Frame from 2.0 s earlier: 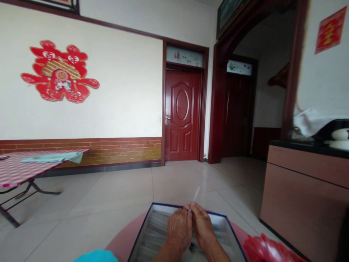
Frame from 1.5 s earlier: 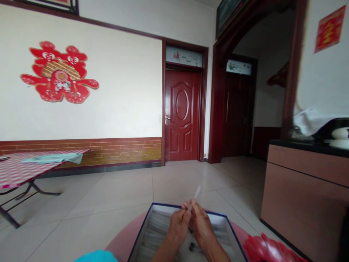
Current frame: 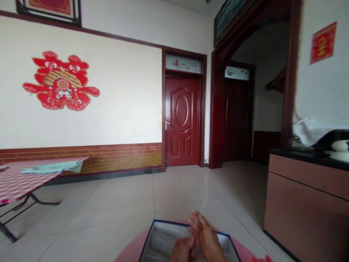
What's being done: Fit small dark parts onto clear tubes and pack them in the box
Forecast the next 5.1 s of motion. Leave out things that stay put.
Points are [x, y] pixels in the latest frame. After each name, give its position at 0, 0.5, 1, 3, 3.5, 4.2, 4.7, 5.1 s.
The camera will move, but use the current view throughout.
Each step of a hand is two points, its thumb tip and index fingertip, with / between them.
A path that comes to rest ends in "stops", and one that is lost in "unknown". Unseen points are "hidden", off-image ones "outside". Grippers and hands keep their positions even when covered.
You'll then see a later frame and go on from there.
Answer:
clear plastic tube: [196, 225] [194, 239] [195, 259] [203, 243] hidden hidden hidden hidden
clear tube with dark tip: hidden hidden hidden outside outside [204, 250] [195, 240] [194, 239]
right hand: [200, 213]/[196, 212] [193, 247]/[191, 250] [191, 261]/outside [205, 248]/[201, 247] outside [200, 228]/[199, 224] [197, 227]/[194, 236] [197, 231]/[193, 231]

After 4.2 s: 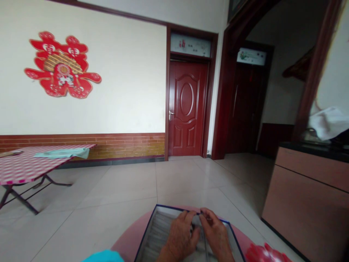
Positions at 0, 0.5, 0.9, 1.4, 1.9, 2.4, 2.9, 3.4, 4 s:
clear tube with dark tip: [204, 234] [195, 225] stops
left hand: [196, 228]/[197, 214] [191, 219]/[193, 217] [191, 218]/[192, 219] [191, 218]/[192, 220] [192, 221]/[192, 220] [192, 221]/[192, 220] [193, 222]/[193, 220] [192, 222]/[192, 221] [192, 223]/[192, 223]
right hand: [201, 215]/[200, 211] [198, 213]/[195, 221] [198, 218]/[194, 216] [197, 218]/[194, 219] [198, 218]/[195, 218] [197, 218]/[195, 216] [198, 216]/[196, 217] [198, 215]/[195, 218] [198, 217]/[196, 228]

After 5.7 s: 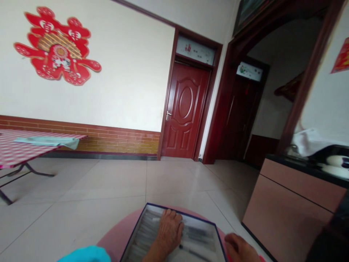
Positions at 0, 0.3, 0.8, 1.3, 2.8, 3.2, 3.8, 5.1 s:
clear plastic tube: hidden hidden [188, 219] [189, 219] [170, 227] [162, 220] [160, 223] [158, 218]
left hand: [181, 223]/[182, 222] [181, 220]/[183, 218] [178, 220]/[181, 215] [179, 224]/[183, 221] [182, 228]/[187, 221] [179, 221]/[181, 222] [177, 222]/[179, 223] [178, 216]/[177, 219]
right hand: [220, 240]/[218, 241] [182, 221]/[180, 223] [199, 216]/[197, 216] [204, 215]/[202, 210] [201, 218]/[197, 218] [198, 217]/[199, 214] [187, 225]/[183, 222] [188, 222]/[186, 221]

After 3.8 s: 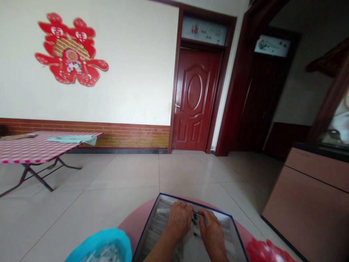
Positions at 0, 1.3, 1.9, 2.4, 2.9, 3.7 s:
clear plastic tube: [173, 212] [172, 208] [148, 231] [153, 225] [191, 216] [194, 215]
left hand: [191, 212]/[193, 213] [191, 207]/[191, 209] [163, 245]/[167, 246] [174, 234]/[181, 232] [186, 191]/[184, 191] unknown
right hand: [201, 215]/[197, 212] [202, 213]/[200, 211] [201, 226]/[193, 211] [198, 217]/[193, 212] [193, 211]/[187, 216] [194, 212]/[190, 215]

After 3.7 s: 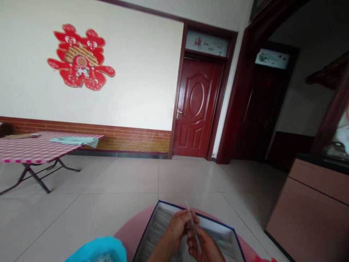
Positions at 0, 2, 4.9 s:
clear plastic tube: [194, 226] [205, 230] [205, 229]
right hand: [193, 223]/[189, 226] [208, 217]/[199, 222] [205, 217]/[202, 225]

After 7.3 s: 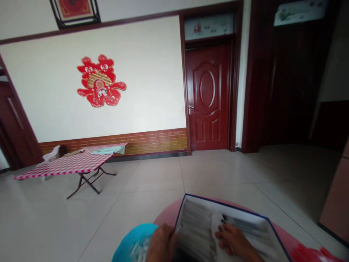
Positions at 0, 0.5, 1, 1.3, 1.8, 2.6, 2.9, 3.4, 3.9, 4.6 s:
clear plastic tube: hidden hidden hidden [225, 223] [226, 216] hidden hidden hidden hidden hidden
clear tube with dark tip: hidden hidden hidden hidden hidden [236, 226] [236, 226] [236, 226] [233, 225] [231, 216]

